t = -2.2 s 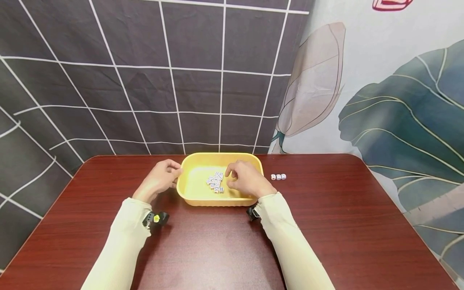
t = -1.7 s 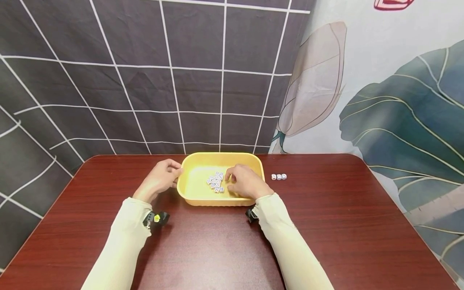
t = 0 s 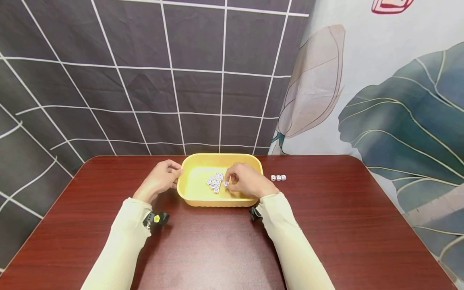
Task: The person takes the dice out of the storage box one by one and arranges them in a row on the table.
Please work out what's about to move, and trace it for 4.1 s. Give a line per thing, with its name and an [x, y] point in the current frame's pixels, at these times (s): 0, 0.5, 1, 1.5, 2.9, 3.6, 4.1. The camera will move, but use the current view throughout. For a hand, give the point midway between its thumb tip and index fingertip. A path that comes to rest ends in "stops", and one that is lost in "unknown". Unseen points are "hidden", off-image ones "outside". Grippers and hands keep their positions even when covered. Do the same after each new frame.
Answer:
small white die: [226, 184] [234, 178] [239, 173] [245, 170] [258, 166] [266, 163] [268, 163]
right hand: [230, 187] [238, 181] [243, 177] [250, 173] [262, 169] [271, 167] [274, 167]

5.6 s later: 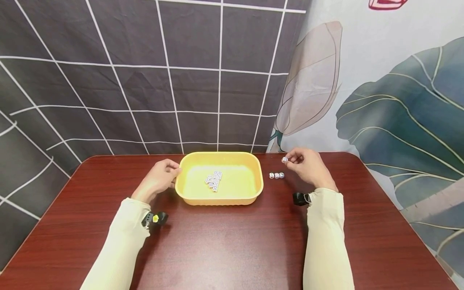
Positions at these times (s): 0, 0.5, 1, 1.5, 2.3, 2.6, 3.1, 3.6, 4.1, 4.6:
small white die: [284, 160] [292, 161] [290, 168] [286, 174] [282, 175] [281, 175] [279, 175] hidden hidden hidden
right hand: [291, 163] [297, 163] [295, 170] [292, 176] [288, 177] [286, 178] [284, 177] [279, 170] [269, 165] [250, 165]

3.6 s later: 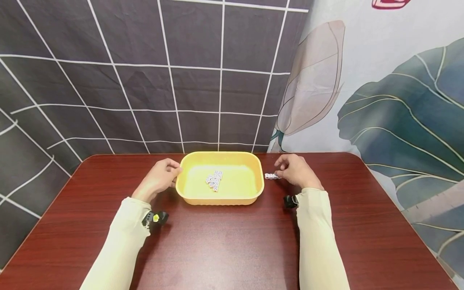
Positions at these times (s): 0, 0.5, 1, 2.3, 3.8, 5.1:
small white die: hidden hidden [216, 189] [216, 188] [226, 182] [245, 167]
right hand: [280, 170] [269, 165] [251, 165] [221, 191] [230, 186] [248, 170]

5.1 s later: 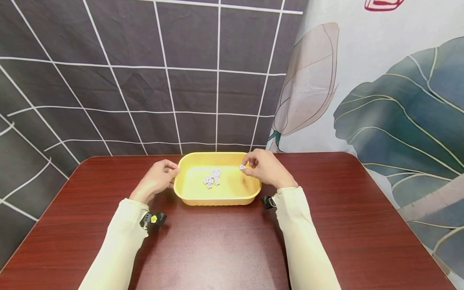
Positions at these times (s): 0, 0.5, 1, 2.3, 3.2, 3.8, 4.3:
small white die: [242, 167] [255, 164] [267, 163] [282, 175] stops
right hand: [246, 170] [258, 167] [271, 166] [287, 176] [281, 169] [267, 165] [251, 166]

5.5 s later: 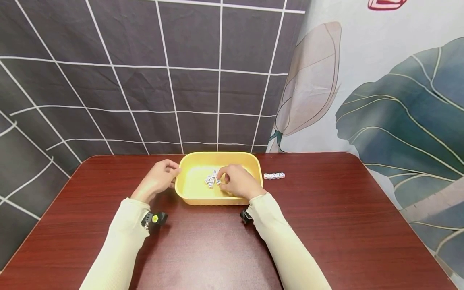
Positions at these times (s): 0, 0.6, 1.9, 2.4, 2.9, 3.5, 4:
small white die: [219, 182] [220, 184] [236, 170] [247, 166] [260, 163] [276, 162] [285, 164]
right hand: [222, 185] [224, 188] [240, 174] [252, 169] [265, 166] [282, 164] [292, 166]

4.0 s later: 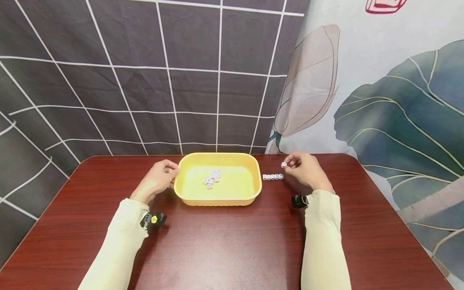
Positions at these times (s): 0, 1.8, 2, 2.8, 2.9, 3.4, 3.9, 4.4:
small white die: [283, 164] [285, 176] stops
right hand: [291, 167] [287, 170] [282, 167] [253, 164] [248, 164] [232, 167] [219, 177] [221, 181]

